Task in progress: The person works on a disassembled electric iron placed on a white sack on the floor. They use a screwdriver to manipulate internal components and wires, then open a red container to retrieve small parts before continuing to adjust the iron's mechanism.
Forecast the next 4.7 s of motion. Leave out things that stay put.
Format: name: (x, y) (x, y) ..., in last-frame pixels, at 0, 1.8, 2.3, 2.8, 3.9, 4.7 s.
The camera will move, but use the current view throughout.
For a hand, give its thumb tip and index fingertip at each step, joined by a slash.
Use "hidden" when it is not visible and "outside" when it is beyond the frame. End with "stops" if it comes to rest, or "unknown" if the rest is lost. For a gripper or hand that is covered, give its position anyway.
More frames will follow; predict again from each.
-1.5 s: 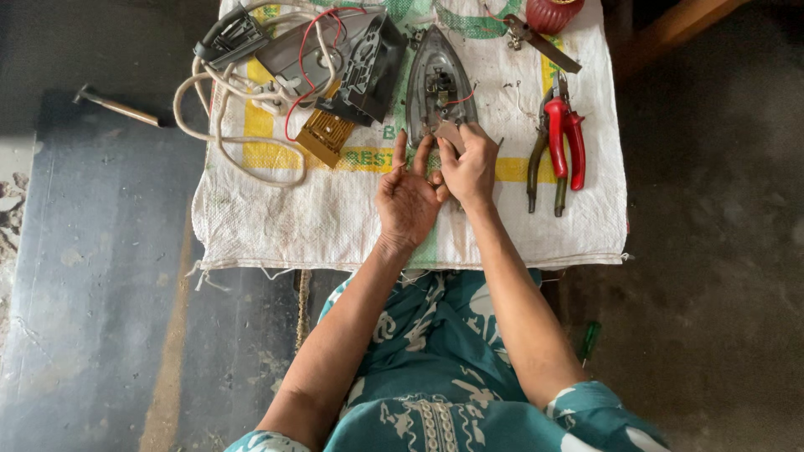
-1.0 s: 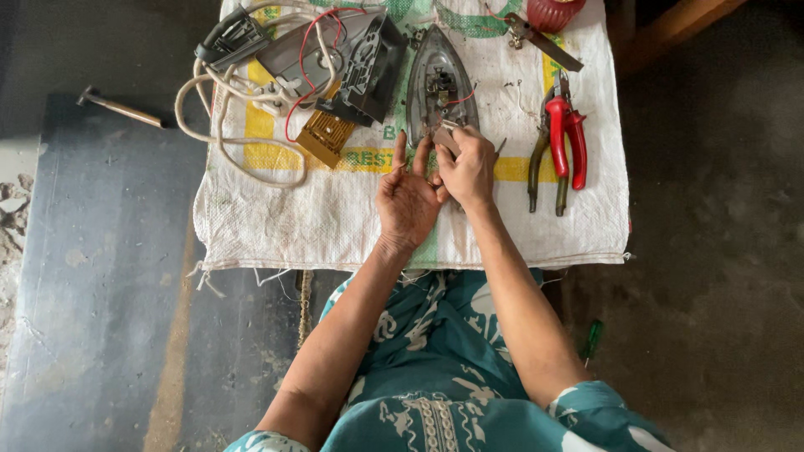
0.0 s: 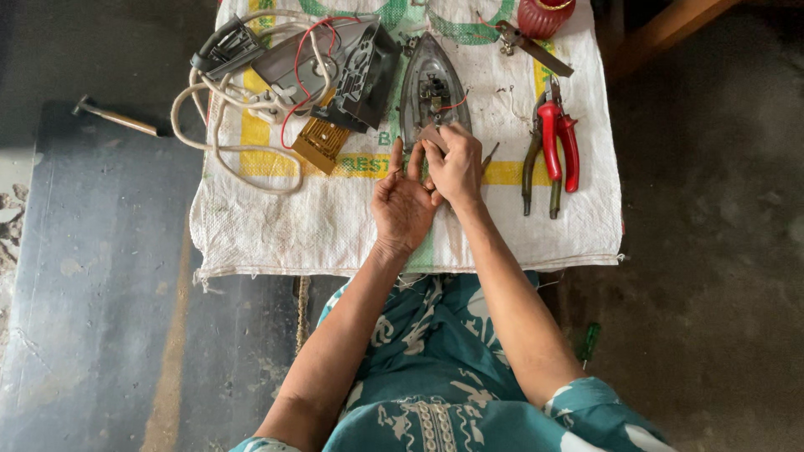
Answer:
brown sandpaper piece: (432, 137) (497, 135) stops
red ribbed jar: (544, 15) hidden (452, 165) (430, 177) (431, 181) (436, 177)
red domed jar lid: hidden hidden (475, 151) (445, 157) (442, 160) (445, 151)
gold bangle: hidden hidden (459, 153) (507, 65) (539, 48) (539, 48)
left hand: (390, 174)/(403, 137) (404, 178)/(413, 142) (475, 180)/(432, 127) (448, 202)/(427, 141) (457, 203)/(422, 145) (458, 197)/(427, 142)

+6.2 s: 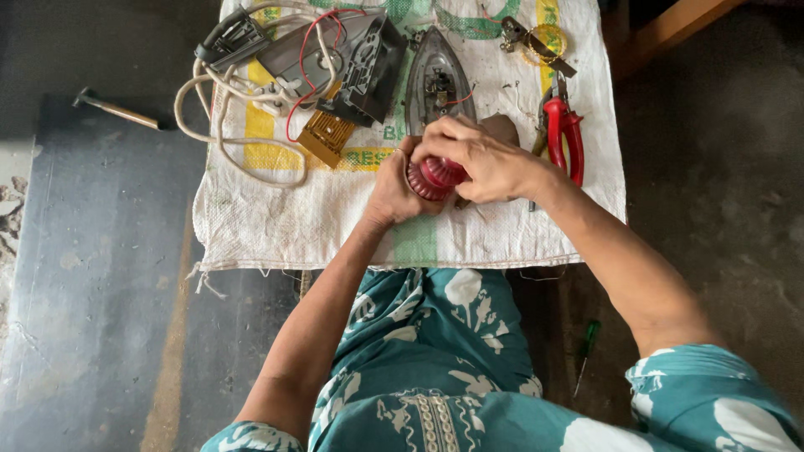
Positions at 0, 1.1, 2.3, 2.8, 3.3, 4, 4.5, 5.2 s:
red ribbed jar: (430, 178) (431, 173) (480, 166) (512, 148) (518, 141) (513, 141) (515, 146) (500, 148)
red domed jar lid: (441, 168) (485, 127) (526, 65) stops
left hand: (449, 203)/(431, 143) (446, 201)/(428, 143) (479, 206)/(459, 120) (413, 168)/(399, 131) (407, 172)/(405, 142) stops
right hand: (453, 195)/(419, 150) (477, 151)/(461, 132) (478, 196)/(489, 125) (494, 175)/(530, 119) (502, 169)/(540, 112) (501, 171)/(532, 111) (503, 179)/(536, 116) (485, 178)/(514, 118)

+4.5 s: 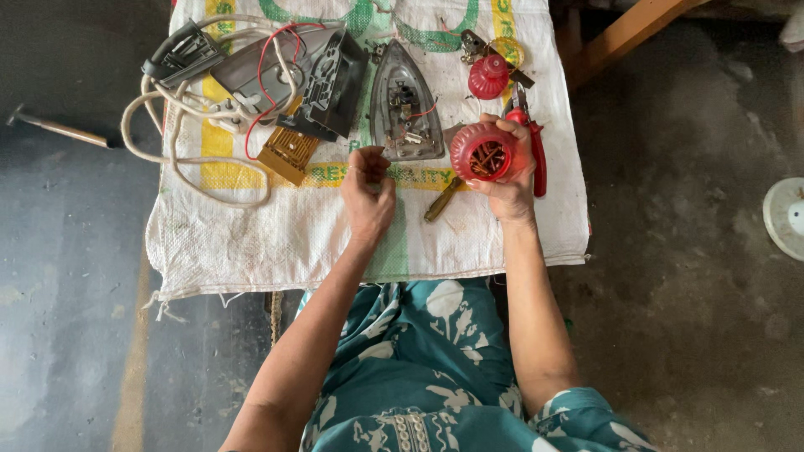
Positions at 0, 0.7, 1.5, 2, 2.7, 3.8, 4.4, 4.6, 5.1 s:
red ribbed jar: (482, 153) (468, 156) (467, 149) (459, 150) (415, 179) (411, 189) stops
red domed jar lid: (489, 75) (489, 75) (489, 75) (489, 75) (487, 77) (423, 171) (427, 169) (428, 177) (424, 176)
left hand: (383, 181)/(380, 155) (380, 180)/(377, 156) (382, 177)/(380, 155) (422, 192)/(399, 135) (435, 204)/(408, 149) (428, 213)/(411, 154) (426, 214)/(408, 152) stops
right hand: (472, 186)/(500, 124) (455, 185)/(480, 126) (453, 177)/(481, 120) (446, 178)/(471, 122) (469, 93)/(489, 45) (404, 194)/(411, 154) (407, 193)/(436, 160) (416, 202)/(407, 151) (410, 200)/(401, 150)

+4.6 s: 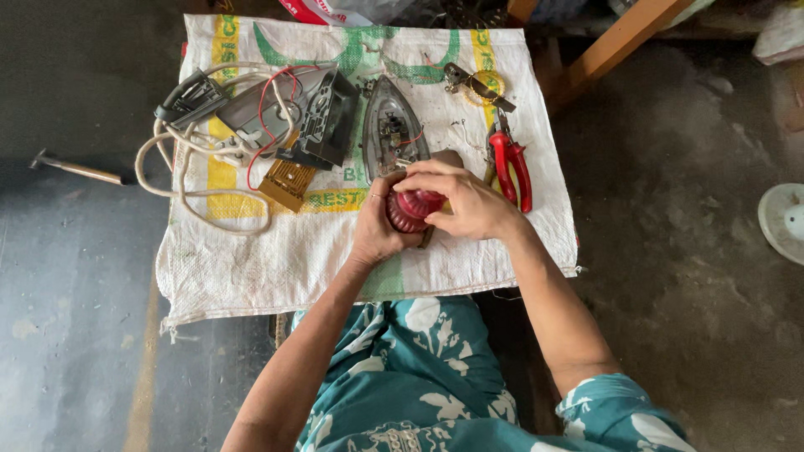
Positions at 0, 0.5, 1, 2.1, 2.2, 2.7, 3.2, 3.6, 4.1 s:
red ribbed jar: (410, 210) (408, 211) (399, 198) (478, 56) (480, 54) (483, 48) stops
red domed jar lid: (421, 198) (420, 197) (406, 178) (484, 26) (486, 23) (492, 19) stops
left hand: (425, 233)/(401, 179) (423, 233)/(401, 173) (424, 218)/(380, 166) (426, 210)/(352, 164) (425, 209)/(352, 163) (423, 204)/(358, 157) (420, 206)/(362, 156) (419, 205)/(368, 158) (422, 206)/(380, 167)
right hand: (413, 223)/(402, 174) (408, 221)/(397, 174) (382, 188)/(424, 162) (462, 36)/outside (462, 38)/outside (411, 98)/(417, 90) (405, 118)/(399, 111) (400, 97)/(398, 96) (405, 88)/(372, 77)

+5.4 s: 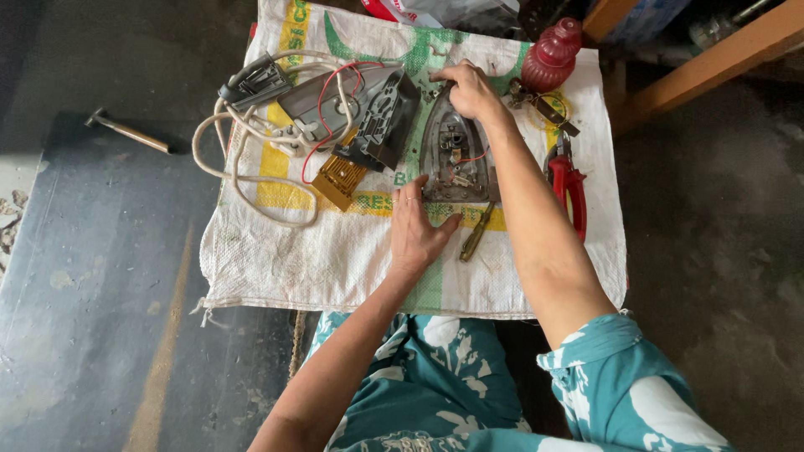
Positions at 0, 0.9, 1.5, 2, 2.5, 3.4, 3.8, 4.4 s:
left hand: (457, 218)/(425, 176) (458, 220)/(430, 184) (458, 220)/(433, 186) (458, 216)/(435, 187) (442, 211)/(425, 183) (438, 207)/(422, 181) (438, 209)/(422, 182) (429, 203)/(415, 169)
right hand: (455, 86)/(421, 73) (433, 72)/(431, 64) (424, 79)/(427, 77) (429, 82)/(428, 75) (487, 127)/(487, 120) (501, 156)/(497, 143) (453, 65)/(447, 59) (510, 115)/(507, 111)

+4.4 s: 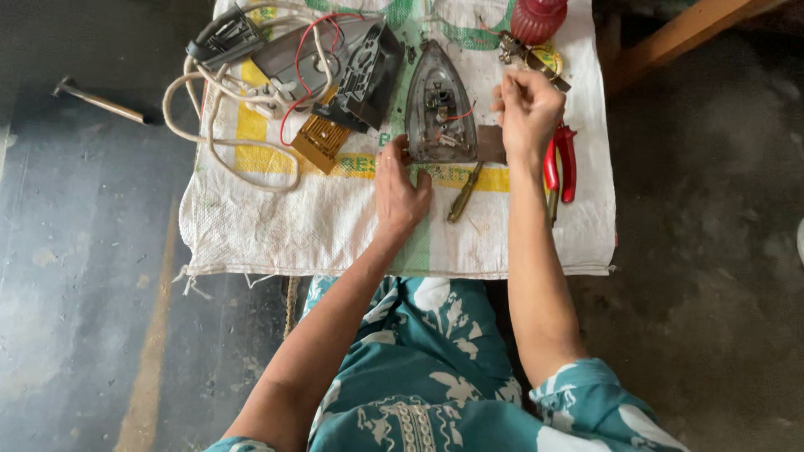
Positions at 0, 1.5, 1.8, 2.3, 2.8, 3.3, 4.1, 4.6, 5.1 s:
brown sandpaper piece: (491, 143) (490, 132) (489, 136) (493, 139) (500, 121) (486, 138) (487, 127) stops
yellow-handled screwdriver: (464, 195) (464, 195) (464, 195) (464, 195) (508, 193) hidden hidden hidden hidden
left hand: (419, 171)/(404, 136) (410, 159)/(393, 125) (421, 162)/(411, 135) (458, 187)/(453, 171) (461, 183)/(454, 169) (464, 185)/(460, 163) stops
right hand: (500, 76)/(498, 72) (471, 138)/(521, 125) (481, 138)/(505, 128) (482, 134)/(508, 116) (501, 104)/(509, 96) (479, 126)/(497, 106) (474, 129)/(480, 112) stops

